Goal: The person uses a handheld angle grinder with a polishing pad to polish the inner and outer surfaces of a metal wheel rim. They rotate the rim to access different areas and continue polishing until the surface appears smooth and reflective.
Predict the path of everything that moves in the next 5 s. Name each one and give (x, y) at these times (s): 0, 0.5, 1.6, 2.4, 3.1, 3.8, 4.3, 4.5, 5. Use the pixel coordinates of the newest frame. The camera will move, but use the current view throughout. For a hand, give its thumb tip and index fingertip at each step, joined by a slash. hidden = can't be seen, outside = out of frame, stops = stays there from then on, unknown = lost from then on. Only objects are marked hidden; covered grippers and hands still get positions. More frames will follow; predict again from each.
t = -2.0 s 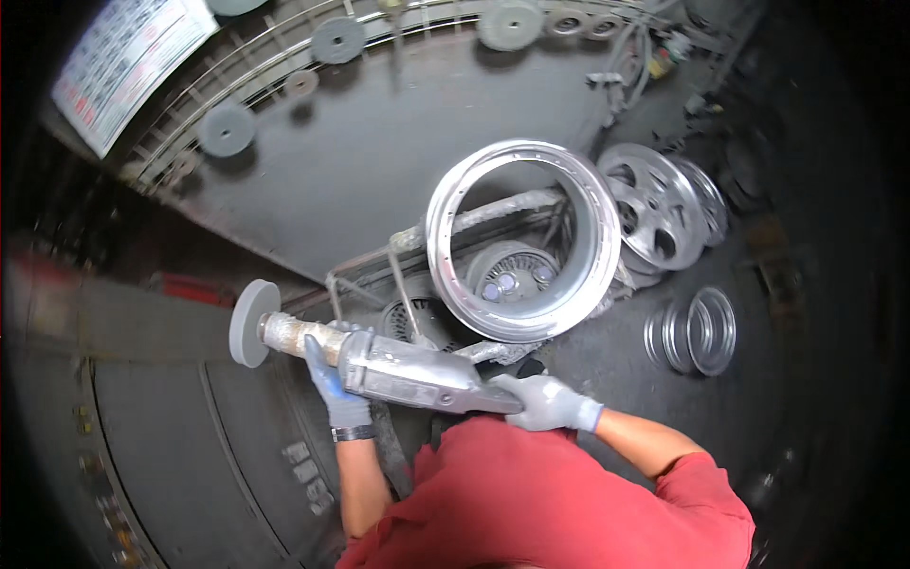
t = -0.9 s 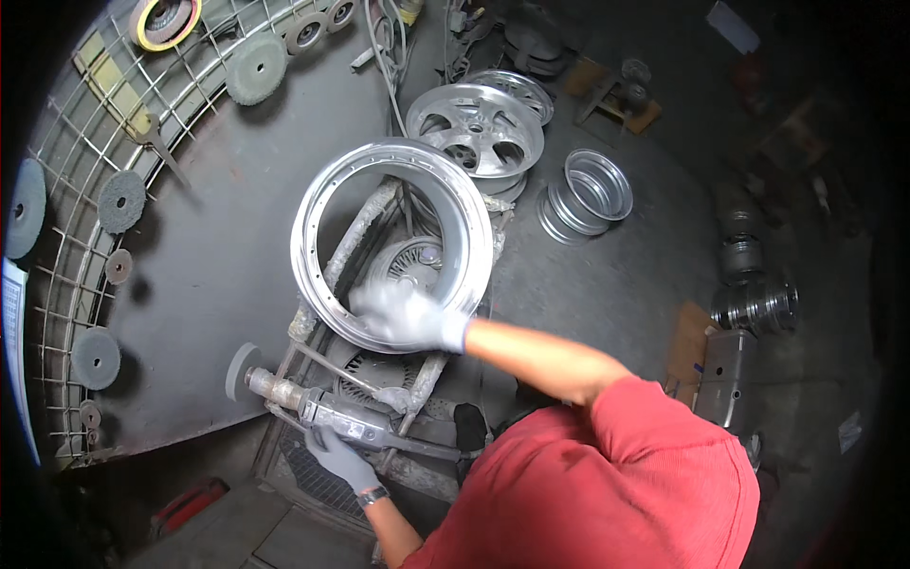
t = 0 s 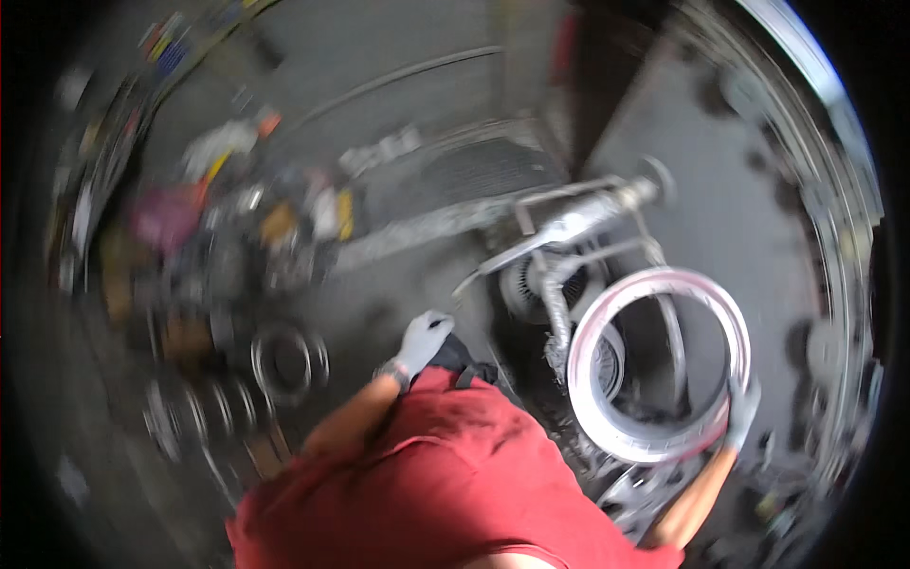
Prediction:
shiny spokeless metal wheel rim: (658, 366) (629, 395) (239, 354) (266, 359) (274, 366) (277, 363) (278, 364) (277, 365) (277, 374)
left hand: (450, 323)/(450, 323) (457, 351)/(455, 348) (228, 414)/(241, 415) (290, 396)/(287, 400) (285, 412)/(298, 398) (293, 402)/(303, 394) (290, 400)/(302, 394) (290, 399)/(301, 395) (290, 418)/(297, 413)
right hand: (732, 374)/(741, 369) (703, 444)/(717, 442) (233, 275)/(233, 268) (249, 304)/(248, 299) (252, 312)/(258, 306) (253, 310)/(258, 304) (253, 310)/(258, 304) (254, 310)/(259, 305) (285, 341)/(293, 342)

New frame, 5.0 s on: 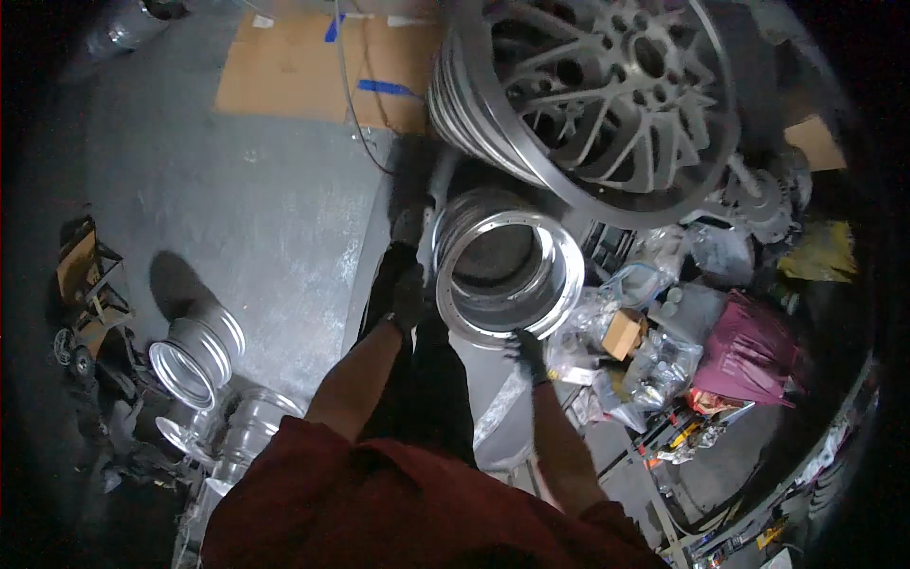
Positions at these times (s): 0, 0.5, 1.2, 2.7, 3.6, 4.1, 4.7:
shiny spokeless metal wheel rim: (189, 367) (189, 367) (189, 367) (191, 358) (182, 387) (222, 506) outside
left hand: (423, 271)/(424, 267) (327, 345)/(341, 357) (328, 435)/(333, 433) (212, 388)/(221, 388) (217, 406)/(225, 401) (264, 465)/(265, 451) (352, 518)/(351, 514)
right hand: (517, 332)/(510, 328) (472, 301)/(465, 286) (351, 303)/(357, 305) (181, 296)/(182, 289) (145, 337)/(146, 328) (189, 520)/(185, 520) outside

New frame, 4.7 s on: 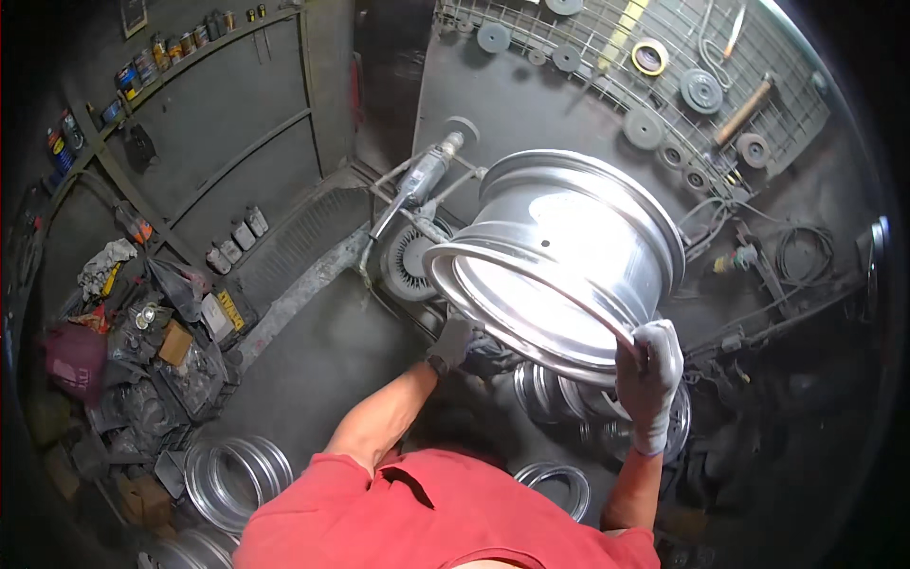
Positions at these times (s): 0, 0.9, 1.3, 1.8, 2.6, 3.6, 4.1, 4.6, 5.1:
shiny spokeless metal wheel rim: (557, 267) (531, 209) (528, 212) (527, 213) (534, 224) (543, 218) (537, 227) stops
left hand: (475, 317)/(479, 314) (451, 262)/(448, 277) (453, 261)/(449, 278) (470, 196)/(465, 192) (462, 211)/(452, 213) (465, 253)/(450, 249) (489, 179)/(473, 180) (473, 202)/(457, 203) (448, 291)/(433, 291)
right hand: (629, 337)/(638, 345) (530, 167)/(539, 161) (573, 185)/(577, 183) (493, 353)/(486, 352) (574, 300)/(581, 306) (610, 233)/(612, 239) (557, 305)/(564, 314) (577, 296)/(587, 306) (458, 310)/(458, 315)

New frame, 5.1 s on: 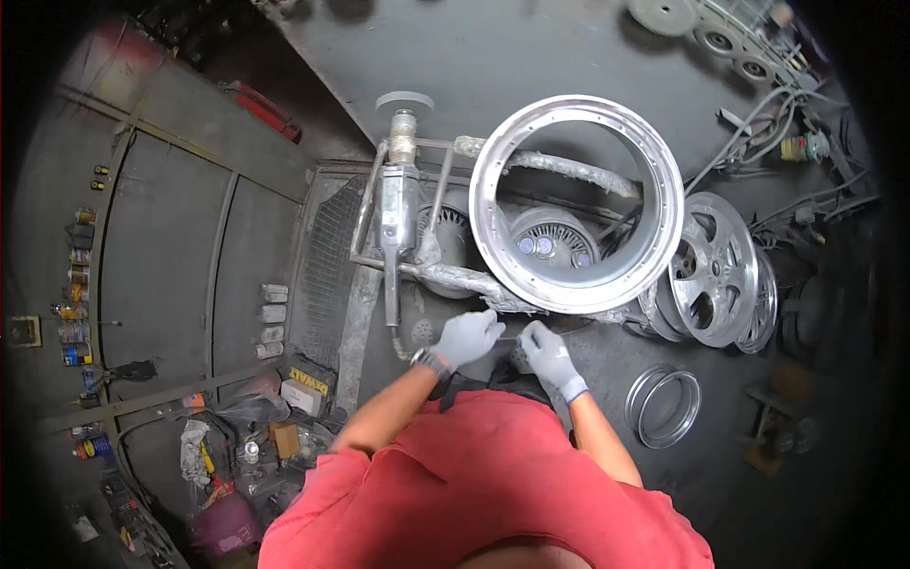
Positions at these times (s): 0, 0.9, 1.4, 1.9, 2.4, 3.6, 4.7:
grey grinder with polishing disc: (398, 199) (403, 191) (375, 196) (369, 319) (508, 374) (515, 408) (623, 418)
left hand: (505, 325)/(488, 327) (366, 179)/(365, 181) (357, 136)/(380, 117) (342, 237)/(370, 222) (477, 274)/(490, 268) (544, 319)/(543, 315) (624, 338)/(613, 325)
right hand: (524, 337)/(527, 337) (403, 296)/(423, 288) (398, 295)/(412, 281) (401, 429)/(424, 404) (507, 460)/(512, 444) (507, 496)/(521, 480) (609, 483)/(600, 477)

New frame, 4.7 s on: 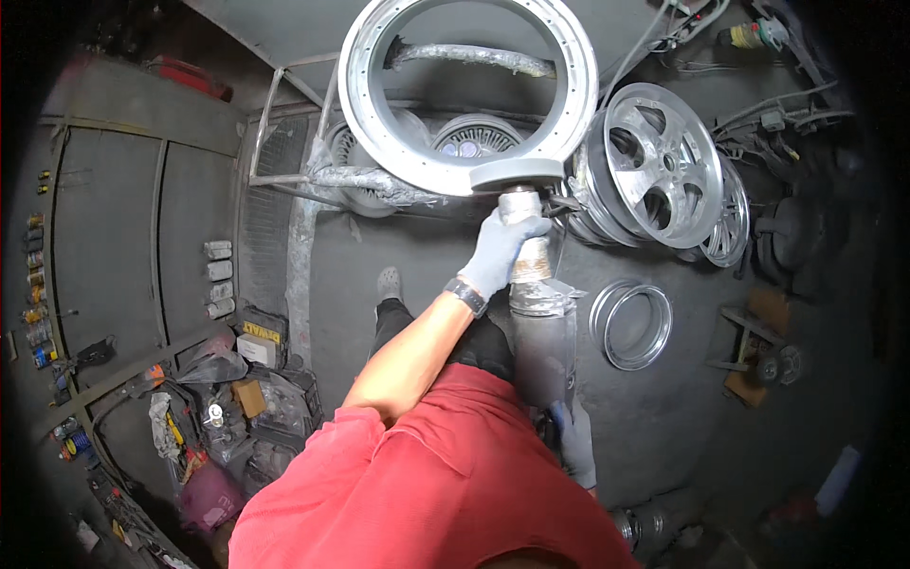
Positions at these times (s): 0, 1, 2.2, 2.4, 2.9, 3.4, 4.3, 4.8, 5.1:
grey grinder with polishing disc: (542, 313) (445, 302) (495, 318) (458, 316) (444, 313) (457, 308) (391, 287) (384, 281) (380, 264)
left hand: (544, 223)/(531, 210) (450, 223)/(440, 207) (506, 246)/(496, 231) (474, 245)/(467, 231) (457, 236)/(449, 219) (461, 232)/(450, 218) (433, 219)/(430, 205) (423, 207)/(426, 192) (406, 187)/(409, 170)
right hand: (556, 405)/(546, 398) (461, 380)/(454, 382) (507, 393)/(499, 398) (462, 393)/(457, 399) (453, 386)/(444, 388) (478, 383)/(469, 390) (372, 377)/(368, 383) (365, 371)/(363, 373) (372, 352)/(371, 352)

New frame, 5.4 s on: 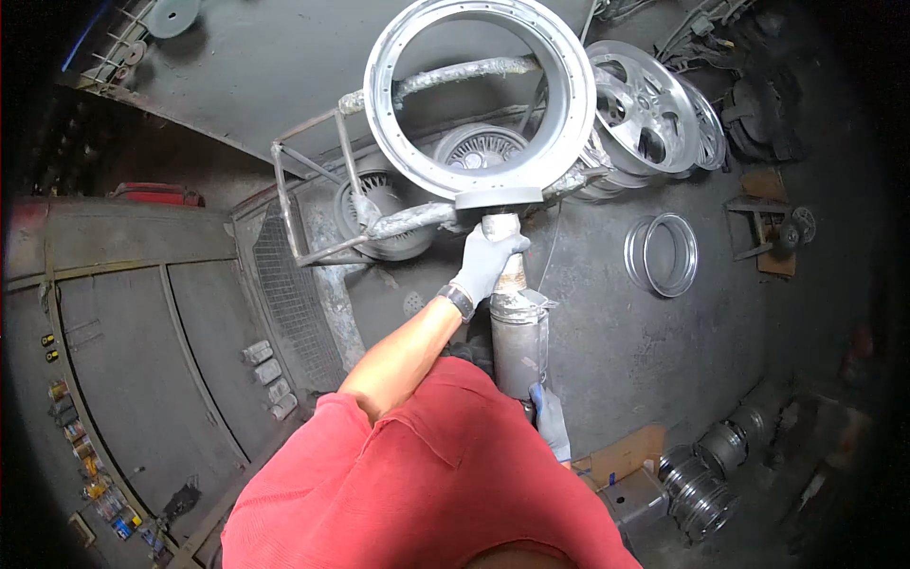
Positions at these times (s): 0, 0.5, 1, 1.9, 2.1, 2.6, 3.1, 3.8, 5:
grey grinder with polishing disc: (518, 316) (522, 308) (476, 313) (532, 315) (526, 313) (482, 312) (491, 306) (520, 318) (542, 314)
left hand: (525, 243)/(510, 228) (523, 235)/(505, 221) (491, 239)/(481, 227) (534, 245)/(520, 231) (528, 244)/(513, 230) (494, 244)/(488, 234) (495, 236)/(486, 226) (527, 249)/(516, 238) (542, 246)/(528, 233)
right hand: (535, 387)/(525, 379) (546, 374)/(536, 374) (486, 383)/(478, 373) (550, 376)/(541, 370) (546, 374)/(536, 366) (495, 381)/(485, 376) (511, 376)/(505, 377) (534, 382)/(525, 385) (562, 376)/(556, 383)

